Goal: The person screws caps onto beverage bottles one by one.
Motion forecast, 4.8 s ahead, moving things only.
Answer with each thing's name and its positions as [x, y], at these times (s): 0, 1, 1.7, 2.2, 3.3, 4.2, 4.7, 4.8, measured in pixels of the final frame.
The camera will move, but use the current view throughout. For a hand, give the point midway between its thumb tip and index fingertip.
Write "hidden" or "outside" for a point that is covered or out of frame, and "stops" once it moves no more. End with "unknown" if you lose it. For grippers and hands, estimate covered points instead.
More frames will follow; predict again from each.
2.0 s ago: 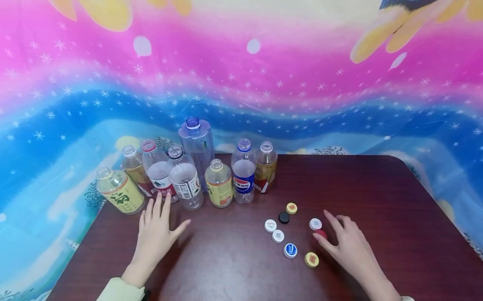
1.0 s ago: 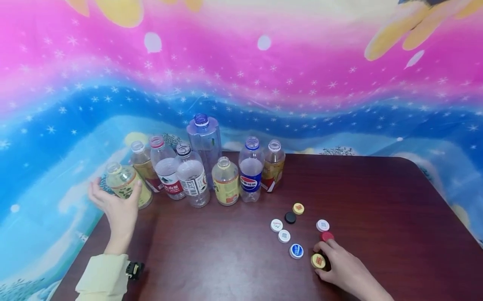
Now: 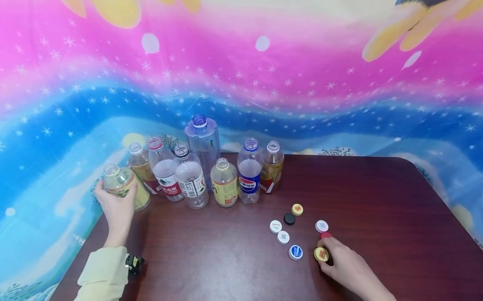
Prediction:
clear bottle with pale yellow label: [127, 189] [147, 215] [211, 221] [256, 225] [263, 225] stops
yellow bottle cap: [321, 253] [316, 218] [293, 202] [279, 201] [267, 205] stops
left hand: [118, 180] [140, 205] [210, 208] [260, 214] [271, 220] stops
right hand: [323, 259] [317, 219] [293, 202] [280, 200] [268, 205] stops

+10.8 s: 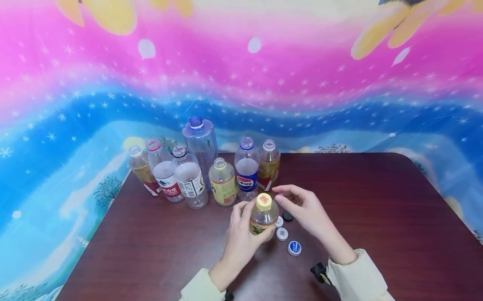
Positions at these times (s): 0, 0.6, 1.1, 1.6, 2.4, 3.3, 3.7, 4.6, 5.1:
clear bottle with pale yellow label: [263, 220] [242, 221] [183, 217] [132, 206] [122, 200] [120, 192] [120, 191] [112, 188] [112, 188]
yellow bottle cap: [264, 201] [239, 200] [169, 199] [108, 191] [100, 183] [98, 174] stops
white bottle cap with QR code: [318, 220] [318, 220] [318, 220] [318, 220] [319, 221] [319, 221] [319, 220] [319, 213] [314, 211]
left hand: [268, 214] [245, 214] [179, 211] [123, 199] [111, 191] [107, 184] [99, 186] [128, 154] [131, 153]
right hand: [277, 195] [290, 199] [319, 213] [324, 219] [321, 221] [322, 222] [322, 222] [322, 215] [317, 215]

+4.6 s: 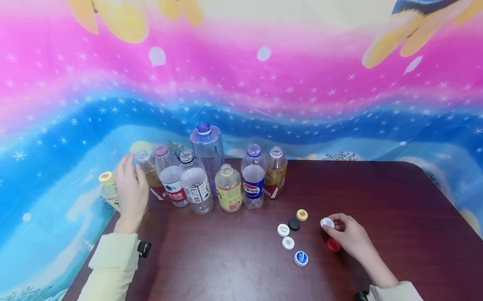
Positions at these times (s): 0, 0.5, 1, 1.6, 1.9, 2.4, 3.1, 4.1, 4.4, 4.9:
clear bottle with amber and red label: [152, 176] [153, 175] [154, 176] [153, 177] [151, 177] [151, 182] [162, 210] [241, 233] [257, 234] [266, 230]
white bottle cap with QR code: [327, 223] [322, 222] [319, 222] [317, 223] [316, 225] [317, 222] [318, 216] [296, 201] [285, 199] [275, 198]
left hand: [136, 158] [139, 157] [145, 162] [144, 161] [141, 157] [137, 159] [145, 187] [241, 209] [262, 211] [273, 209]
right hand: [329, 225] [324, 225] [320, 225] [318, 225] [317, 225] [319, 223] [320, 215] [297, 199] [285, 198] [275, 198]

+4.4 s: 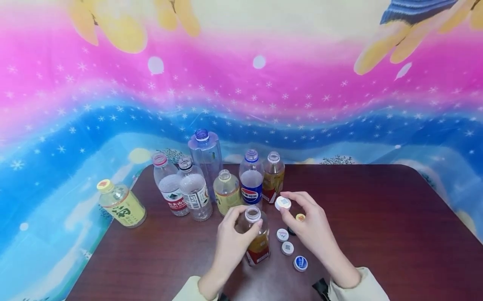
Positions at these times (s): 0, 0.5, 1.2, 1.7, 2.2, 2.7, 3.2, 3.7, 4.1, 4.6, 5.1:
clear bottle with amber and red label: [257, 239] [265, 235] stops
white bottle cap with QR code: [283, 203] [273, 203] [267, 209] stops
left hand: [260, 216] [272, 214] stops
right hand: [283, 202] [273, 203] [268, 209] [268, 208] [267, 209] [267, 208] [267, 209] [266, 209] [269, 211] [267, 209] [265, 208]

